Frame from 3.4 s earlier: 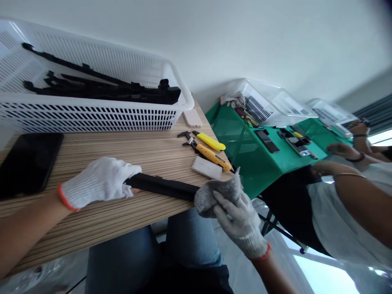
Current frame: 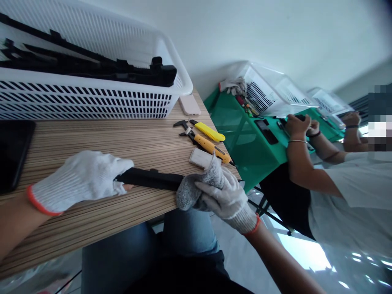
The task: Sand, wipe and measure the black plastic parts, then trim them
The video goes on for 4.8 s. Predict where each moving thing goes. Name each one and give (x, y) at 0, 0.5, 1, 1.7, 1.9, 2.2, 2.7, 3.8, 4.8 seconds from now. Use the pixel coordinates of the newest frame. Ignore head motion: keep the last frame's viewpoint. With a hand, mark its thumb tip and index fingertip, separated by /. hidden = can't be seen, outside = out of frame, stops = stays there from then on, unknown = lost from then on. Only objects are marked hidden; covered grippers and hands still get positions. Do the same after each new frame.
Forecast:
long black plastic trim piece: hidden (175, 182) (176, 183) (178, 186) (173, 184) (155, 180) (179, 184) (181, 194) (186, 185)
grey wiping cloth: (197, 186) (201, 185) (151, 183) (210, 180) (195, 175) (181, 183) (229, 191) (242, 202) hidden
white sanding block: (202, 159) (202, 159) (188, 154) (191, 157) (174, 136) stops
right hand: (207, 193)/(197, 184) (205, 194)/(197, 184) (158, 188)/(151, 173) (212, 183)/(206, 179) (202, 170)/(197, 159) (189, 191)/(187, 178) (233, 194)/(241, 179) (253, 183)/(243, 190) unknown

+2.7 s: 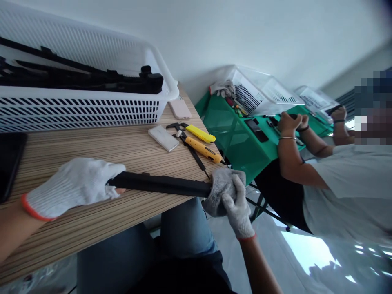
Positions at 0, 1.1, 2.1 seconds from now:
long black plastic trim piece: (173, 185) (173, 195) (179, 186)
grey wiping cloth: (222, 189) (233, 199) hidden
left hand: (116, 181)/(114, 176) (118, 184)/(110, 184) (112, 181)/(114, 180)
right hand: (225, 192)/(232, 177) (242, 180)/(234, 187) unknown

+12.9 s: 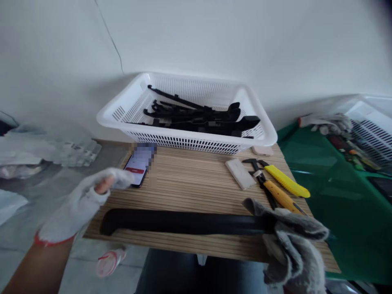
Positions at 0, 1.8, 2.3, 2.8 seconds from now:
long black plastic trim piece: hidden (183, 206) (178, 205) (160, 204)
left hand: (115, 172)/(126, 174) (96, 210)/(100, 201) (113, 210)/(122, 199) (137, 206)/(140, 196)

